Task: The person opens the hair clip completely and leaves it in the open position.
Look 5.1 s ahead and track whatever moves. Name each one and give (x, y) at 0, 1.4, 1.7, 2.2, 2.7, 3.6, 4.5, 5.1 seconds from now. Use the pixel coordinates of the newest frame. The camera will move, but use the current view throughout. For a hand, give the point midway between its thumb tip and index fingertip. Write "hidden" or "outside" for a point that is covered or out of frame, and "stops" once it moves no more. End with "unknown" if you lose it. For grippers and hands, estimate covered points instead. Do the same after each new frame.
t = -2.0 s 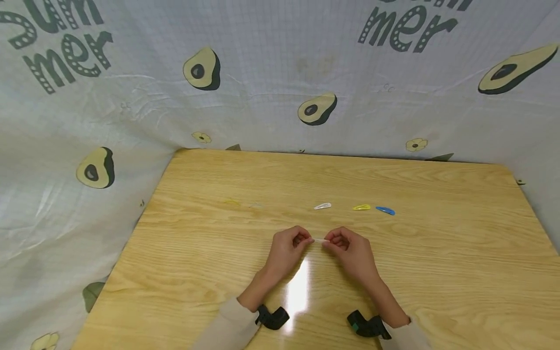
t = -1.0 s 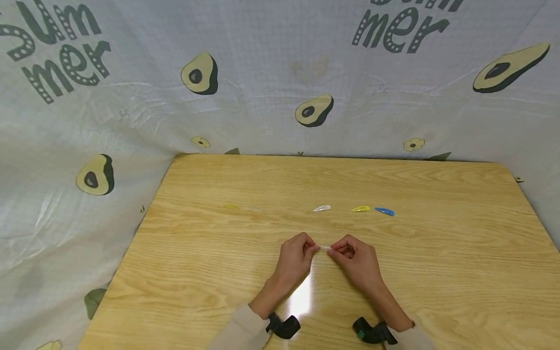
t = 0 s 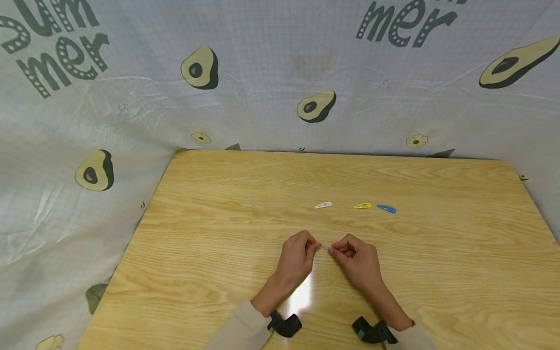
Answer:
white snap hair clip: (325, 246) (325, 246) (325, 246) (320, 238) (305, 222) (291, 208) (285, 205) (285, 204)
left hand: (314, 245) (315, 246) (316, 247) (310, 236) (295, 222) (281, 207) (276, 206) (274, 205)
right hand: (327, 249) (327, 249) (327, 249) (322, 240) (307, 225) (294, 207) (289, 207) (289, 206)

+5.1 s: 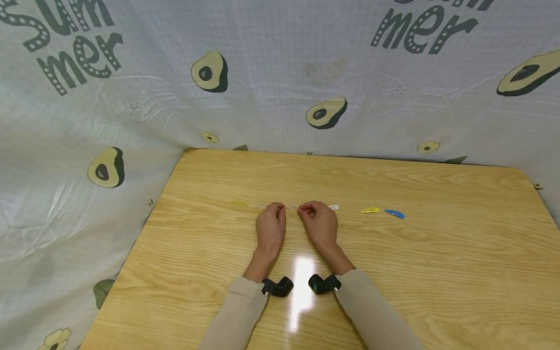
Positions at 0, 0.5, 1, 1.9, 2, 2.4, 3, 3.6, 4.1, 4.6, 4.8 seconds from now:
white snap hair clip: (332, 207) (332, 207) (332, 207) (332, 207) (332, 207) (332, 207) (329, 208) (329, 211) (328, 217) (328, 226) (328, 228)
left hand: (281, 208) (281, 207) (281, 206) (306, 212) (309, 212) (317, 211) (318, 211) (318, 210) (319, 213) (320, 224) (319, 227)
right hand: (296, 209) (296, 209) (296, 207) (328, 203) (330, 204) (332, 205) (330, 205) (330, 213) (329, 218) (329, 226) (328, 229)

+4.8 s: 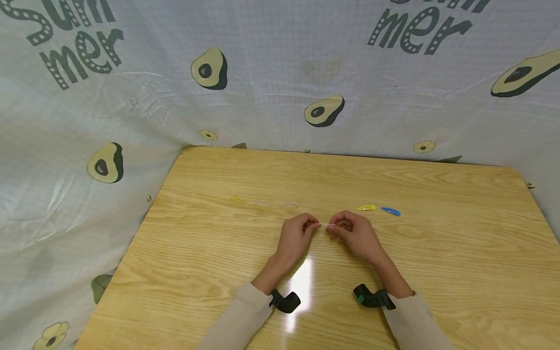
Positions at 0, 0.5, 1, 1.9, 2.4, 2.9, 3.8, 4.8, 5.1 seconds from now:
white snap hair clip: (325, 225) (331, 234) (335, 244) (334, 247) (333, 247) (333, 247) (333, 240) (326, 219) (324, 215)
left hand: (316, 224) (320, 234) (323, 245) (323, 248) (322, 249) (323, 248) (324, 239) (315, 218) (313, 214)
right hand: (325, 226) (329, 236) (335, 246) (334, 249) (333, 250) (334, 250) (336, 243) (329, 220) (327, 216)

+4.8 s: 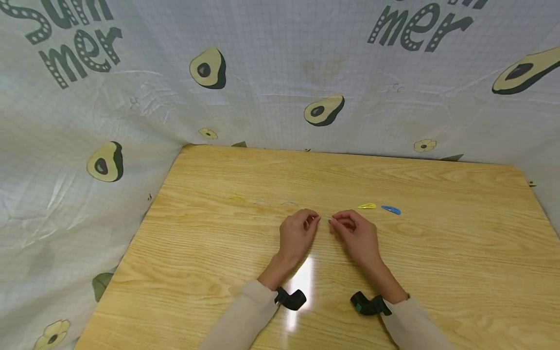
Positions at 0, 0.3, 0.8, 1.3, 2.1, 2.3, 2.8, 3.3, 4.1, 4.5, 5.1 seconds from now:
white snap hair clip: (326, 218) (323, 214) (322, 209) stops
left hand: (315, 217) (313, 213) (312, 209) (309, 206) (308, 205) (308, 205) (308, 205) (320, 209) (350, 209) (355, 208) (357, 206)
right hand: (328, 219) (326, 215) (326, 210) (324, 207) (324, 206) (324, 206) (325, 206) (338, 203) (368, 207) stops

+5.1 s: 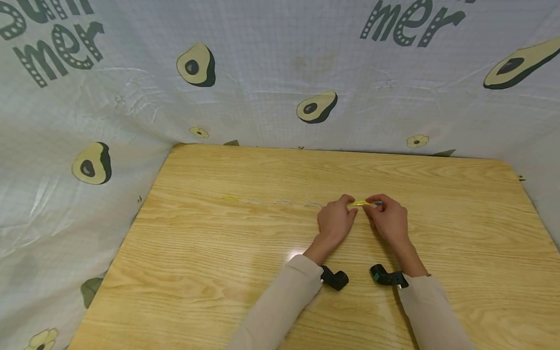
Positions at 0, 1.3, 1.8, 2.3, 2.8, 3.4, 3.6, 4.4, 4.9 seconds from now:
yellow snap hair clip: (360, 203) (357, 216) (350, 223) (340, 234) (340, 239) stops
left hand: (351, 204) (348, 212) (341, 222) (331, 234) (329, 240) stops
right hand: (362, 203) (360, 218) (354, 225) (344, 236) (342, 240) stops

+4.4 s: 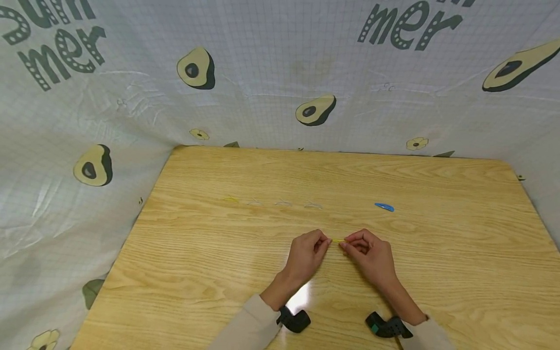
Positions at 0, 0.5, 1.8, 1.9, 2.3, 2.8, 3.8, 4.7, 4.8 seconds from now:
yellow snap hair clip: (337, 241) (336, 241) (335, 242) (335, 242) (335, 241) (339, 235) (347, 213) (344, 206) (344, 207)
left hand: (327, 242) (326, 243) (325, 247) (325, 247) (326, 244) (329, 233) (336, 211) (333, 207) (333, 207)
right hand: (340, 244) (339, 244) (339, 244) (339, 244) (339, 243) (342, 238) (351, 214) (348, 209) (348, 208)

